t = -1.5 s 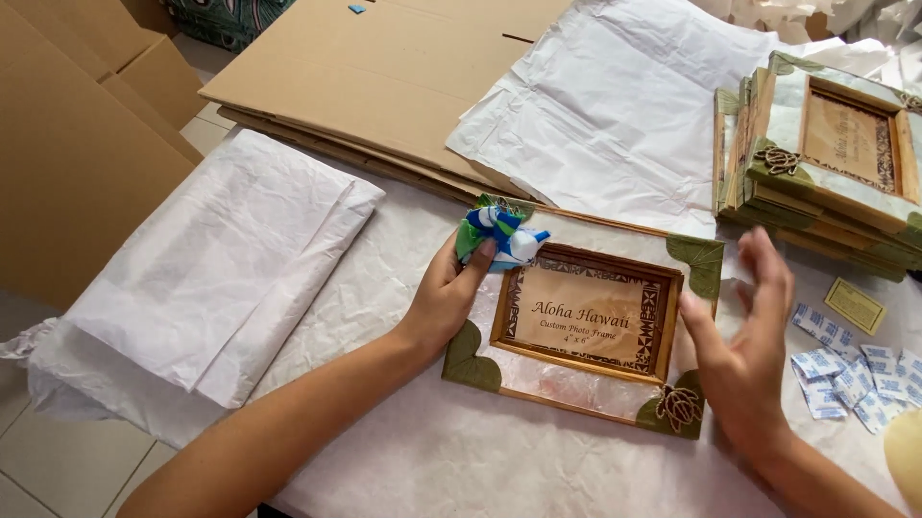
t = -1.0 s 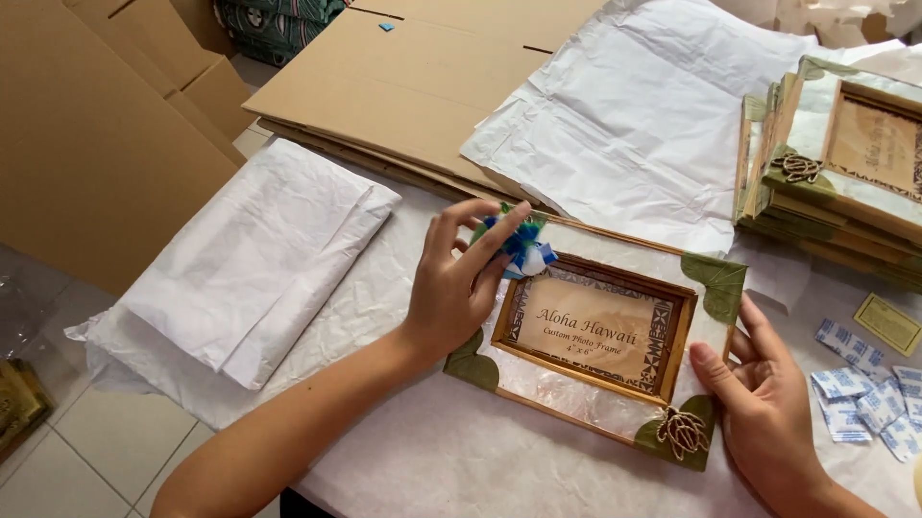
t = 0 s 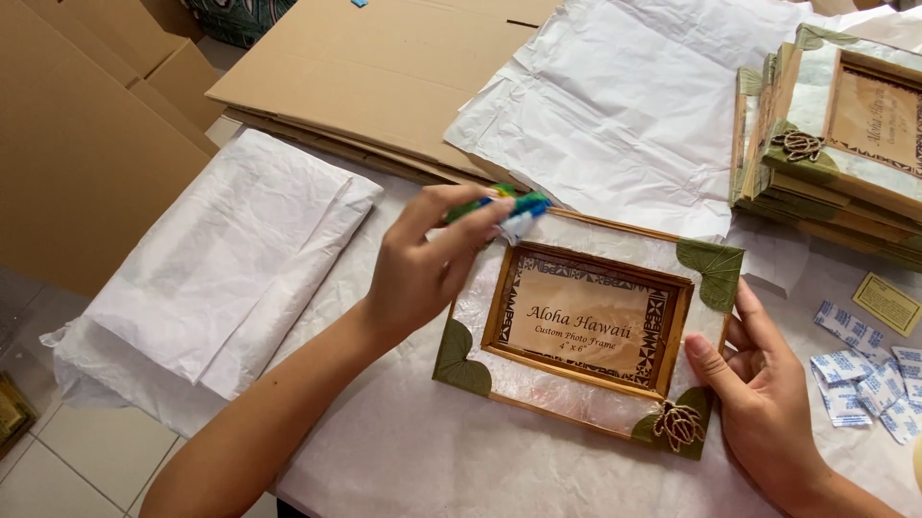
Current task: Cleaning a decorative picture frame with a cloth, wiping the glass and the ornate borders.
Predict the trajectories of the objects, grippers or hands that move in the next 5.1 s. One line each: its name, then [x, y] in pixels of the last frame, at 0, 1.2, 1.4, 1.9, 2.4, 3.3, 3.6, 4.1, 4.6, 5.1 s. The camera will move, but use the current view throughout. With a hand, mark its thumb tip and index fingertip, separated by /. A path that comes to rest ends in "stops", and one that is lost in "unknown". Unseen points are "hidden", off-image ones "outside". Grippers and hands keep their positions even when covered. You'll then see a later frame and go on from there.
small blue, green and white cloth: [511, 210] [501, 227] [505, 228] [509, 233] [511, 243] [513, 257] [507, 258] [512, 247] [517, 279] [514, 280]
left hand: [483, 224]/[507, 202] [474, 234]/[504, 219] [480, 235]/[507, 223] [480, 240]/[506, 232] [487, 252]/[511, 242] [495, 265]/[523, 255] [486, 259]/[516, 256] [481, 253]/[512, 236] [492, 279]/[524, 273] [493, 282]/[512, 278]
right hand: [696, 342]/[728, 268] [691, 336]/[724, 266] [691, 336]/[720, 265] [692, 333]/[713, 272] [693, 363]/[715, 293] [691, 363]/[709, 292] stops

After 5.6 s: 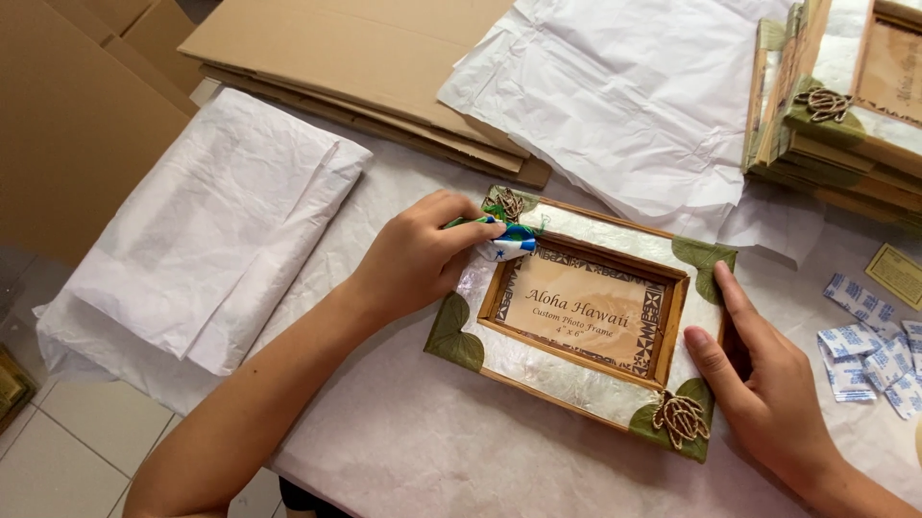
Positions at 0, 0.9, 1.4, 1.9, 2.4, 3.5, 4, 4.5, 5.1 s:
small blue, green and white cloth: [506, 237] [508, 239] [503, 255] [500, 264] [499, 257] [502, 254] [488, 250] [502, 275] [483, 252]
left hand: [471, 235]/[500, 230] [484, 241]/[508, 233] [476, 248]/[504, 256] [473, 265]/[502, 269] [486, 256]/[496, 256] [483, 259]/[498, 261] [469, 251]/[486, 254] [481, 273]/[500, 275] [466, 251]/[480, 251]

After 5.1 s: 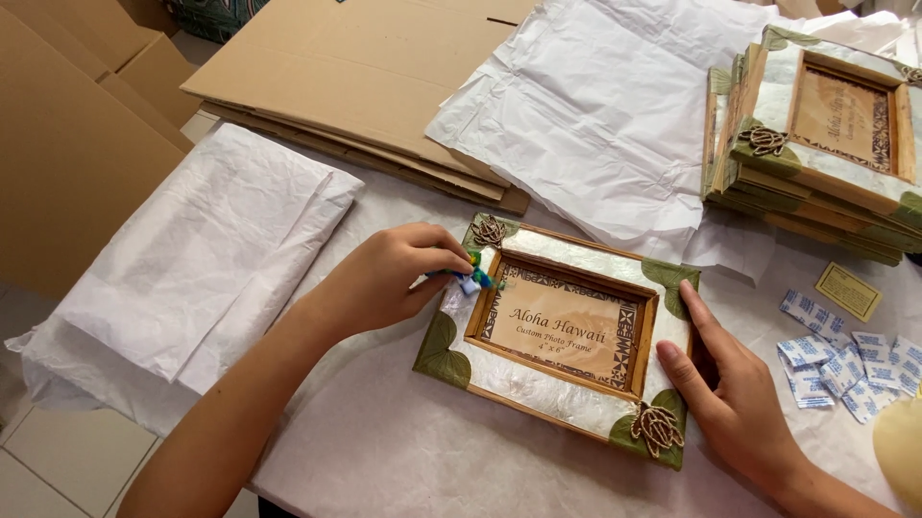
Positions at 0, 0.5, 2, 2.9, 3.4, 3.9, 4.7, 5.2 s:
small blue, green and white cloth: [470, 275] [470, 272] [472, 287] [475, 289] [466, 272] [479, 292] [468, 300] [455, 284]
left hand: [453, 274]/[466, 273] [450, 273]/[466, 275] [456, 291]/[474, 288] [457, 289]/[478, 287] [446, 274]/[462, 275] [461, 299]/[478, 295] [443, 293]/[465, 302] [440, 276]/[455, 284]

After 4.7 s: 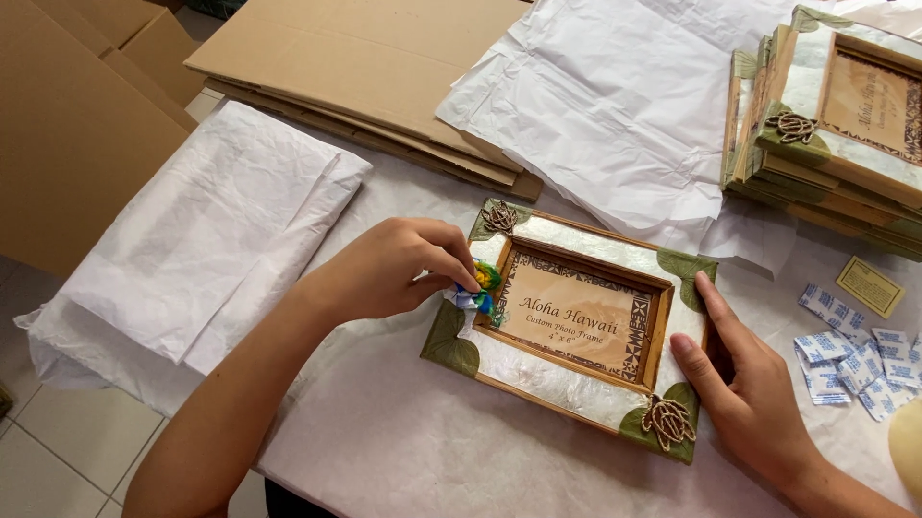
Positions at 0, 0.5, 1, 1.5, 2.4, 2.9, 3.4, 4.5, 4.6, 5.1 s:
small blue, green and white cloth: [477, 288] [464, 271] [471, 301] [478, 298] [465, 316] [462, 298] [463, 323] [462, 333] [460, 329] [455, 312]
left hand: [452, 280]/[474, 290] [449, 263]/[464, 272] [447, 289]/[470, 307] [461, 289]/[477, 301] [449, 310]/[467, 324] [443, 292]/[461, 304] [444, 322]/[461, 334] [435, 325]/[464, 347] [434, 322]/[461, 340] [433, 310]/[457, 324]

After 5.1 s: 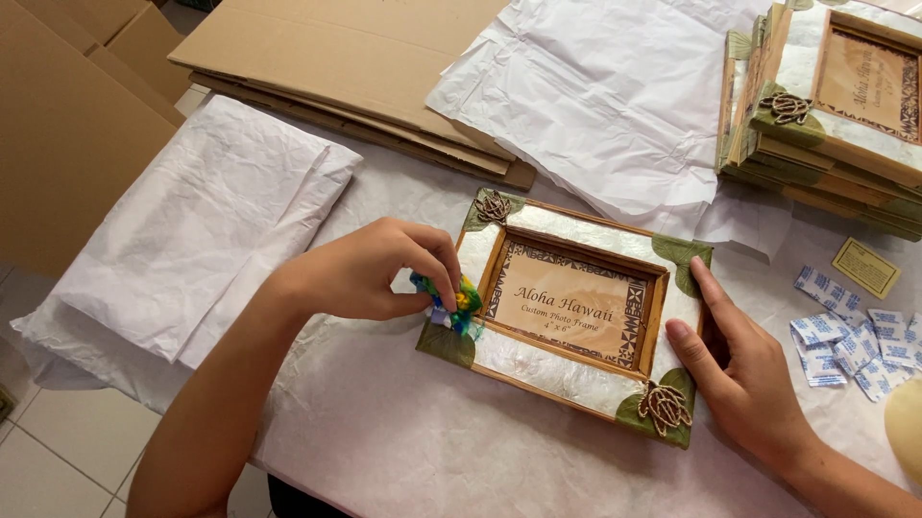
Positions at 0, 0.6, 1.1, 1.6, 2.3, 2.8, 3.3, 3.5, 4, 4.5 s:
small blue, green and white cloth: [451, 302] [453, 329] [448, 314] [463, 325] [453, 313] [463, 292] [451, 281] [482, 283] [467, 270] [465, 266]
left hand: [428, 300]/[453, 314] [430, 331]/[457, 342] [430, 317]/[453, 327] [445, 330]/[465, 339] [440, 315]/[458, 323] [448, 297]/[468, 299] [435, 286]/[458, 291] [461, 288]/[482, 289] [447, 274]/[466, 275] [445, 269]/[465, 269]

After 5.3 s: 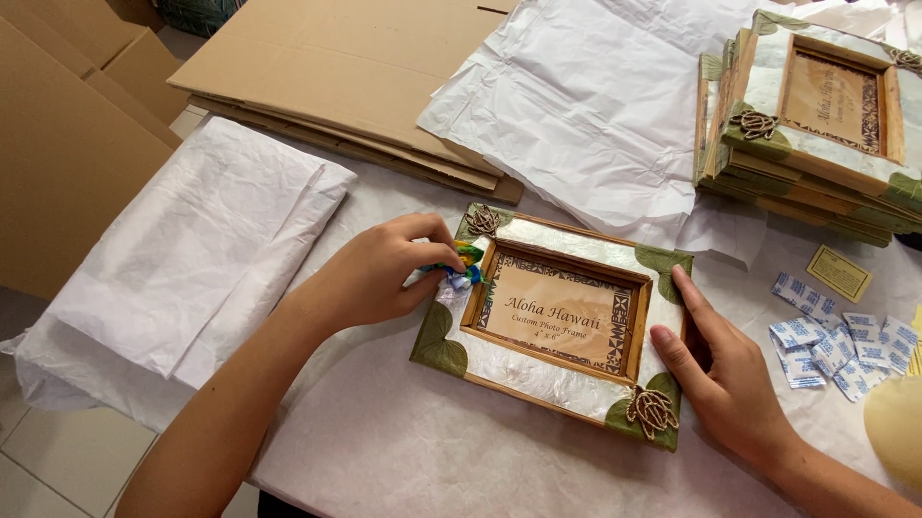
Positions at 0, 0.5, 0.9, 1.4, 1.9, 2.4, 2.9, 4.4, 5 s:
small blue, green and white cloth: [461, 266] [481, 256] [487, 260] [480, 261] [495, 257] [482, 256] [474, 260] [475, 255] [492, 244]
left hand: [442, 271]/[457, 271] [461, 264]/[477, 255] [463, 269]/[481, 264] [454, 271]/[469, 264] [471, 270]/[488, 256] [450, 268]/[475, 261] [448, 272]/[468, 263] [445, 267]/[469, 259] [465, 261]/[486, 238]

